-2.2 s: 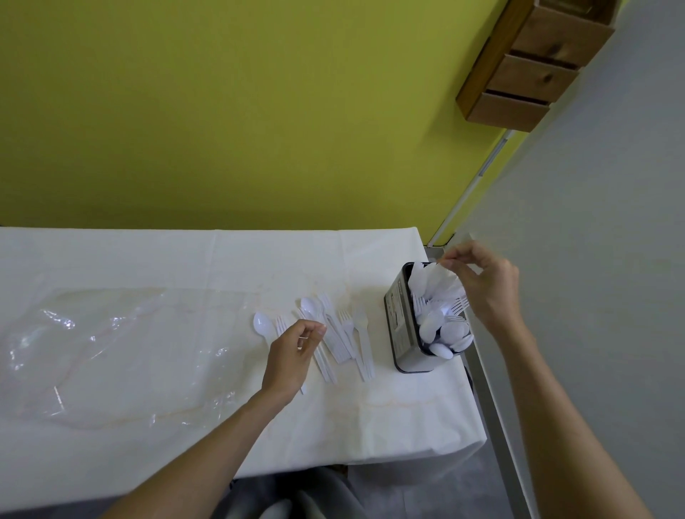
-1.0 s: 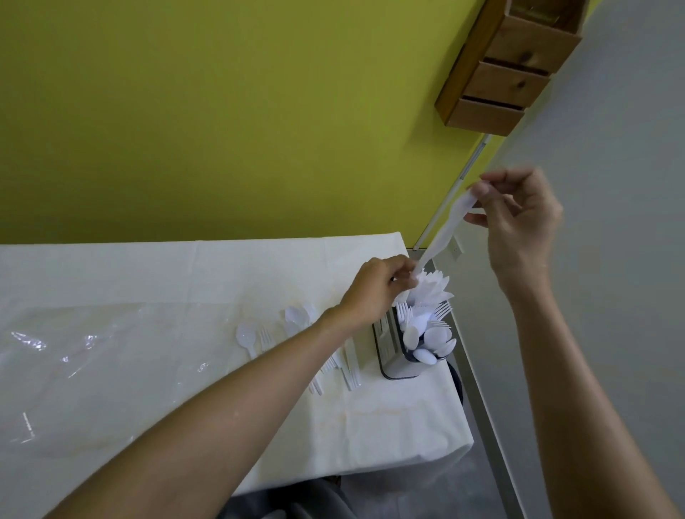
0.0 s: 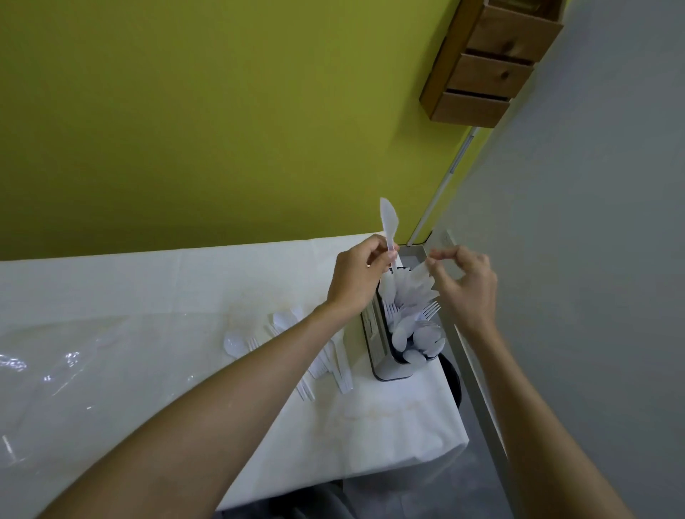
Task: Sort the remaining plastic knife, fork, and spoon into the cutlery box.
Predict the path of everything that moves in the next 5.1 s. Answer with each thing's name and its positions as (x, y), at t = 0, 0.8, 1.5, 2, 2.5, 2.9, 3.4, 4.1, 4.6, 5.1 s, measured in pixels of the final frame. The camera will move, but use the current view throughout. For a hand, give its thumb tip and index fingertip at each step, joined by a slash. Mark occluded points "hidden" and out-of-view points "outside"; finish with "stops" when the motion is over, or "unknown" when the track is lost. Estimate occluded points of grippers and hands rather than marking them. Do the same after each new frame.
white plastic knife: (391, 235) (422, 262) hidden hidden hidden hidden hidden hidden hidden hidden
bunch of white plastic forks: (342, 362) (342, 362) (342, 362) (342, 362) (325, 346) (331, 345) (329, 342) (327, 337) (333, 343) (333, 340)
bunch of white plastic spoons: (236, 347) (236, 347) (236, 347) (236, 347) (240, 360) (242, 357) (240, 358) (249, 358) (264, 330) (258, 346)
left hand: (393, 252)/(398, 253) (383, 273)/(393, 260) (367, 291)/(387, 258) (284, 320)/(287, 307) (252, 374)/(242, 379) (269, 371)/(250, 376) (257, 376)/(252, 386) (261, 375)/(254, 368) (309, 347)/(272, 345) (277, 353)/(257, 351)
right hand: (429, 260)/(430, 255) (439, 228)/(436, 231) (427, 262)/(422, 249) (342, 320)/(329, 305) (326, 350)/(335, 352) (325, 356)/(339, 346) (287, 369)/(294, 368) (302, 357)/(309, 365) (326, 352)/(336, 351) (322, 344)/(342, 341)

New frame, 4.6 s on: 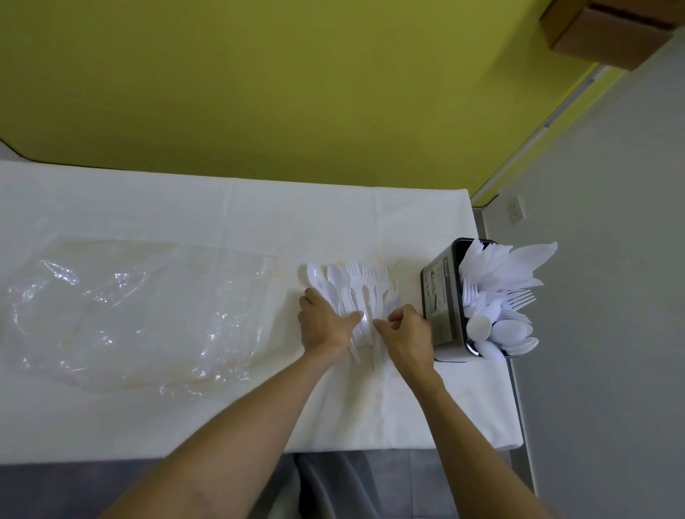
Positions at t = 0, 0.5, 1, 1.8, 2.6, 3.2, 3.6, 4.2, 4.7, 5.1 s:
bunch of white plastic forks: hidden (360, 298) (357, 298) (359, 303) (330, 298) (350, 283) (377, 262) (466, 281) (474, 281) (484, 286)
bunch of white plastic forks: (387, 310) (387, 307) (382, 308) (398, 317) (373, 321) (399, 319) (516, 261) (577, 287) (564, 294) (532, 297)
bunch of white plastic spoons: (321, 289) (314, 306) stops
left hand: (362, 311)/(321, 300) (327, 311)/(306, 305) (350, 299)/(347, 297) (355, 319)/(349, 322) (338, 307)/(334, 311) (355, 294)/(351, 299) (389, 277)/(390, 272) (478, 289)/(479, 287) (482, 296)/(484, 285) (475, 298)/(485, 293)
right hand: (379, 320)/(390, 321) (377, 310)/(398, 311) (382, 314)/(384, 329) (383, 323)/(392, 335) (364, 329)/(377, 325) (384, 330)/(389, 333) (491, 266)/(486, 263) (567, 288)/(569, 283) (553, 298)/(549, 296) (514, 312)/(521, 316)

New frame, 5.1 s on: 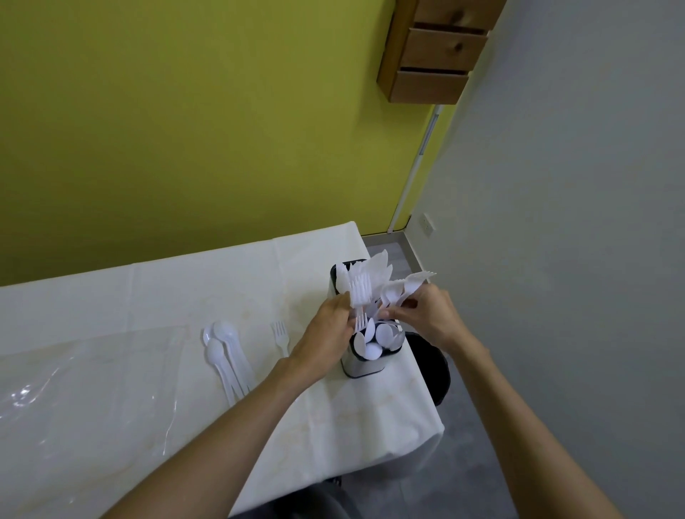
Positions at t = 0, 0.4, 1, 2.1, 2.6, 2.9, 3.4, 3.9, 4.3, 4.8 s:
white plastic fork: (284, 348) (284, 348) (284, 348) (284, 348) (284, 348) (284, 348) (280, 347) (407, 255) (395, 280) (370, 303)
left hand: (351, 311)/(360, 304) (350, 316)/(356, 306) (343, 319)/(353, 307) (334, 321)/(340, 312) (297, 330)/(305, 321) (265, 332)/(272, 325) (236, 350)/(245, 341) (330, 304)/(331, 283) (355, 306)/(359, 302) (333, 302)/(345, 297)
right hand: (383, 313)/(386, 314) (376, 312)/(389, 304) (381, 298)/(380, 293) (369, 314)/(364, 295) (357, 325)/(361, 289) (329, 320)/(316, 304) (286, 353)/(290, 347) (395, 262)/(453, 218) (379, 295)/(425, 246) (380, 302)/(381, 285)

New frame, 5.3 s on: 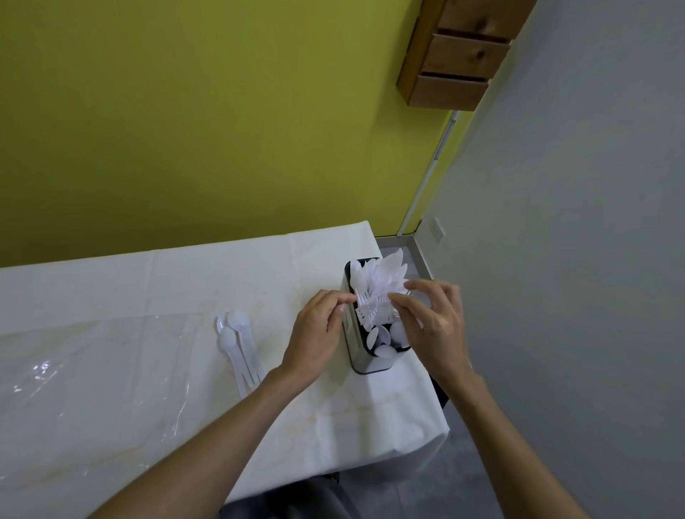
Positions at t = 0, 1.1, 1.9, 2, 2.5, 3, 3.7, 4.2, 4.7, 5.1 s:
bunch of white plastic spoons: (234, 357) (234, 357) (237, 364) (235, 362) (233, 377) (229, 387) (230, 371) (304, 313) (365, 317) (365, 335)
bunch of white plastic spoons: (247, 345) (244, 335) (293, 355) (292, 357) (272, 360) (278, 363) (278, 360) (395, 333) (400, 337) (392, 344)
left hand: (339, 303)/(355, 298) (211, 374)/(214, 368) (236, 361)/(229, 373) (234, 359)/(227, 373) (238, 377)/(229, 392) (234, 402)/(229, 408) (232, 379)/(232, 385) (314, 323)/(315, 317) (372, 326)/(368, 331) (366, 342)/(368, 321)
right hand: (401, 299)/(397, 295) (247, 349)/(259, 340) (288, 373)/(296, 376) (287, 375)/(293, 376) (266, 373)/(278, 372) (274, 380)/(287, 365) (273, 374)/(285, 366) (380, 335)/(384, 331) (386, 343)/(389, 344) (377, 357)/(402, 320)

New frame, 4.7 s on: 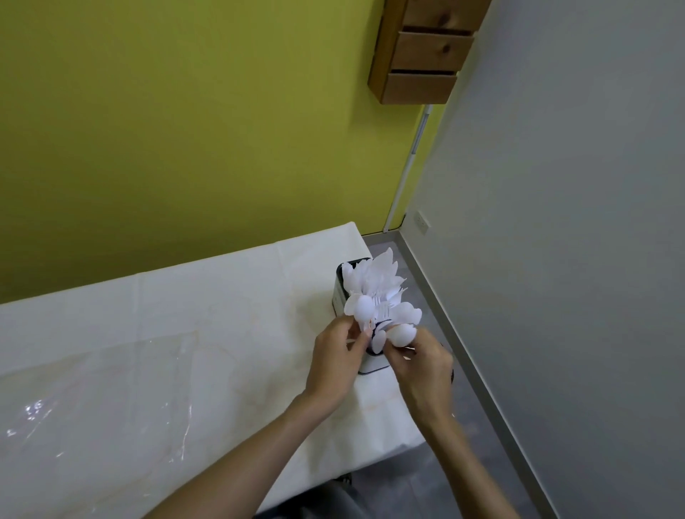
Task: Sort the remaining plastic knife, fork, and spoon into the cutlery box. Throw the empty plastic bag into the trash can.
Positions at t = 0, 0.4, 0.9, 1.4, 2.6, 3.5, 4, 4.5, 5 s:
bunch of white plastic spoons: (362, 319) (364, 336) hidden hidden hidden hidden hidden hidden hidden
metal cutlery box: (365, 320) (365, 320) (365, 320) (365, 320) (353, 310) (241, 273) stops
clear plastic bag: (91, 426) (91, 426) (91, 426) (91, 426) (91, 426) (91, 426) (78, 436) (173, 400) (200, 408)
left hand: (370, 326)/(366, 332) (365, 343)/(365, 322) (348, 359)/(360, 339) (345, 357)/(359, 334) (319, 267)/(324, 273) (186, 272)/(181, 278) (194, 419)/(157, 416) (260, 383)/(251, 395) (111, 436)/(108, 434)
right hand: (385, 341)/(389, 342) (378, 357)/(399, 318) (384, 368)/(400, 316) (364, 357)/(369, 318) (354, 343)/(384, 314) (272, 272)/(274, 232) (274, 331)/(287, 300) (309, 349)/(304, 329) (194, 399)/(191, 368)

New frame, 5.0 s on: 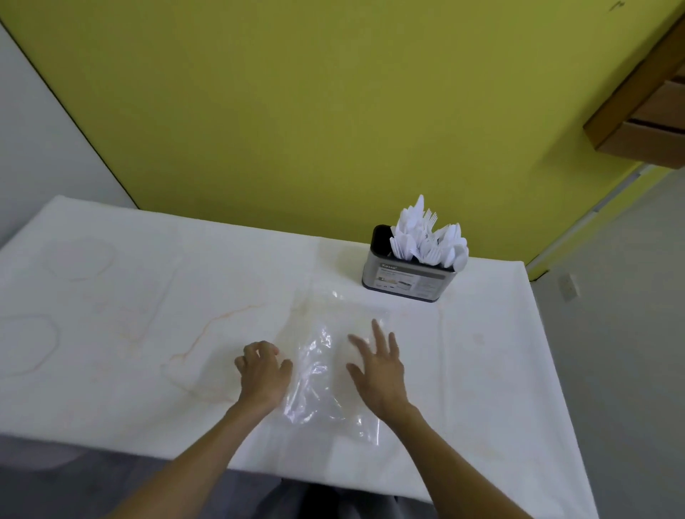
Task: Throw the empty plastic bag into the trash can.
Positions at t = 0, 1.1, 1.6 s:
clear plastic bag: (326, 369) outside (551, 427)
left hand: (285, 359)/(280, 356) (653, 428)/(662, 422) (552, 435)/(539, 419)
right hand: (349, 362)/(352, 335) outside (586, 454)/(586, 461)

